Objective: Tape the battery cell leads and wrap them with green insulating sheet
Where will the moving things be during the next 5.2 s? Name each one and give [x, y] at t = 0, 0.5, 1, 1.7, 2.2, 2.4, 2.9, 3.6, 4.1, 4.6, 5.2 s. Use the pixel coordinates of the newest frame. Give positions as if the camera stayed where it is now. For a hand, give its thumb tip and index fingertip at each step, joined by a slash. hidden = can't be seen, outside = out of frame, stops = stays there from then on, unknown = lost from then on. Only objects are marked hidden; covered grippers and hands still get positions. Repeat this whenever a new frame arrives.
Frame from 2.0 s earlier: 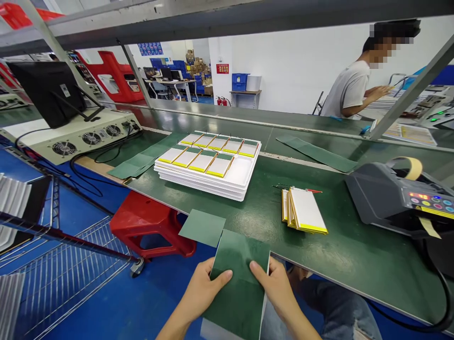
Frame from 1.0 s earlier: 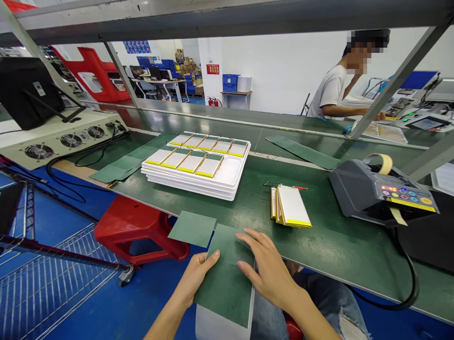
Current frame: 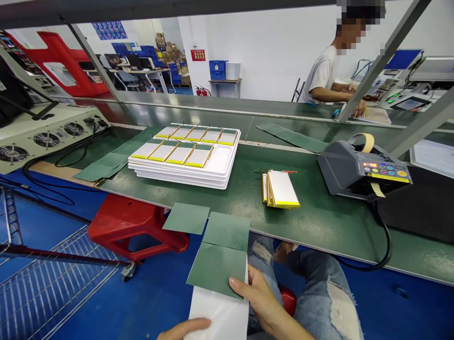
green insulating sheet: [218, 270] [220, 269] [247, 273] [275, 242] [282, 243] [282, 247] [308, 250] stops
green insulating sheet: hidden hidden hidden hidden hidden hidden hidden outside outside outside [326, 251]
green insulating sheet: hidden hidden hidden hidden hidden hidden hidden hidden hidden outside [350, 298]
white backing paper strip: [219, 315] [220, 317] [248, 316] [285, 294] [273, 296] [275, 304] outside outside [447, 295] [388, 310] [338, 323]
right hand: [231, 281]/[225, 263] [231, 278]/[219, 276] [261, 288]/[248, 292] [298, 248]/[301, 261] [311, 249]/[304, 236] [321, 255]/[309, 247] outside/[290, 305] outside outside outside [364, 273]/[345, 268]

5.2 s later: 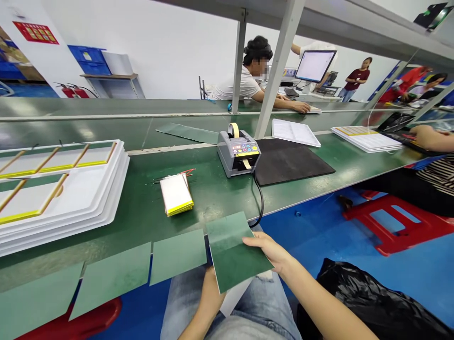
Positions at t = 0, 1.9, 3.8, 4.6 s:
green insulating sheet: [240, 267] [284, 238] [282, 208] [282, 208]
white backing paper strip: [235, 297] [277, 296] hidden hidden
silver battery cell with leads: [176, 193] [176, 193] [173, 189] [147, 207]
beige tape strip: [247, 164] [247, 164] [247, 164] [264, 158]
left hand: [240, 267]/[242, 274] [284, 329]/[282, 325] [179, 189]/[163, 177] [162, 190]/[135, 183]
right hand: [243, 241]/[237, 243] [285, 248]/[281, 261] [338, 194]/[336, 192] [259, 166]/[260, 164]

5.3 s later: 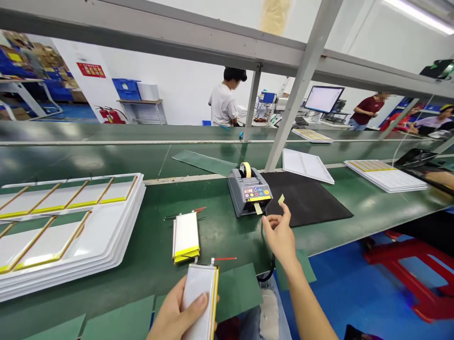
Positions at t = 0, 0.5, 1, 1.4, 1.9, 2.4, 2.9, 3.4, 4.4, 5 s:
silver battery cell with leads: [199, 300] [212, 315] [225, 334] [223, 335] [212, 331] [216, 337] [216, 335] [214, 315] [216, 319] [213, 308]
beige tape strip: [282, 199] [242, 213] [218, 242] [215, 239] [245, 280] [251, 297] [244, 292] [237, 286] hidden [234, 283]
beige tape strip: [258, 209] [230, 258] [237, 281] [233, 279] [223, 273] [229, 282] [226, 281] [222, 279] [229, 306] [220, 274]
left hand: [213, 285]/[209, 275] [221, 298]/[220, 277] [229, 329]/[236, 296] [230, 324]/[237, 300] [225, 311]/[227, 281] [227, 324]/[233, 293] [228, 319]/[229, 292] [217, 309]/[218, 283] [219, 327]/[222, 300] [216, 302]/[217, 280]
right hand: [265, 216]/[279, 202] [239, 253]/[239, 220] [238, 284]/[221, 247] [232, 289]/[218, 240] [246, 281]/[251, 279] [248, 310]/[257, 293] [242, 308]/[244, 282] [235, 288]/[235, 285] [236, 310]/[243, 297] [232, 289]/[230, 280]

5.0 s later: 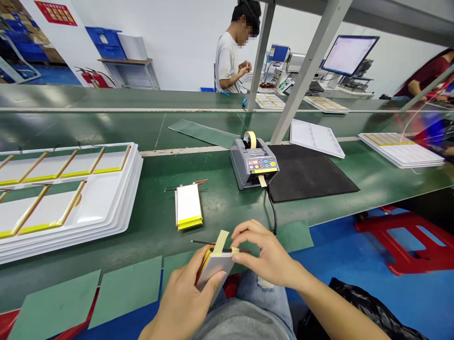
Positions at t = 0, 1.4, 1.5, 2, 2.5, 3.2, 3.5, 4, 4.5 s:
green insulating sheet: [294, 236] [294, 236] [294, 236] [294, 236] [294, 236] [294, 236] [294, 236] [296, 232] [337, 246]
silver battery cell with leads: [215, 271] [224, 273] [225, 271] [281, 284] [325, 279] [315, 258] [317, 259] [317, 261] [356, 296]
beige tape strip: [235, 251] hidden hidden [293, 255] hidden hidden hidden hidden hidden
beige tape strip: [221, 242] [227, 263] [228, 262] [272, 250] hidden hidden hidden hidden hidden
left hand: [217, 266]/[218, 248] [225, 282]/[231, 258] [226, 283]/[233, 261] [290, 270]/[284, 258] [322, 266]/[317, 258] [311, 248]/[307, 240] [312, 247]/[309, 241] [315, 249]/[311, 243] [356, 272]/[345, 261]
right hand: [233, 256]/[232, 248] [231, 262]/[236, 265] [231, 267]/[238, 259] [315, 242]/[299, 242] [326, 266]/[314, 257] [315, 246]/[304, 235] [318, 247]/[305, 235] [315, 239]/[308, 246] [351, 267]/[340, 273]

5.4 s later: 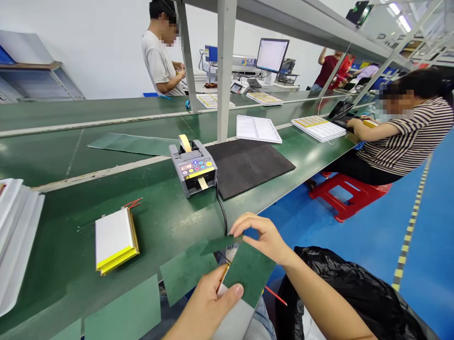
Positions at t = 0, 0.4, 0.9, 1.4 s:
green insulating sheet: [247, 269] [238, 278] [231, 270] [209, 306]
silver battery cell with leads: [236, 312] [225, 313] [217, 314] [189, 314]
small green insulating piece: [219, 245] [250, 219] [252, 224] [252, 224]
left hand: [245, 283]/[252, 274] [234, 287]/[246, 279] [227, 281]/[230, 278] [205, 314]/[194, 255]
right hand: [240, 232]/[236, 227] [264, 226]/[252, 223] [252, 238]/[244, 231] [194, 287]/[211, 283]

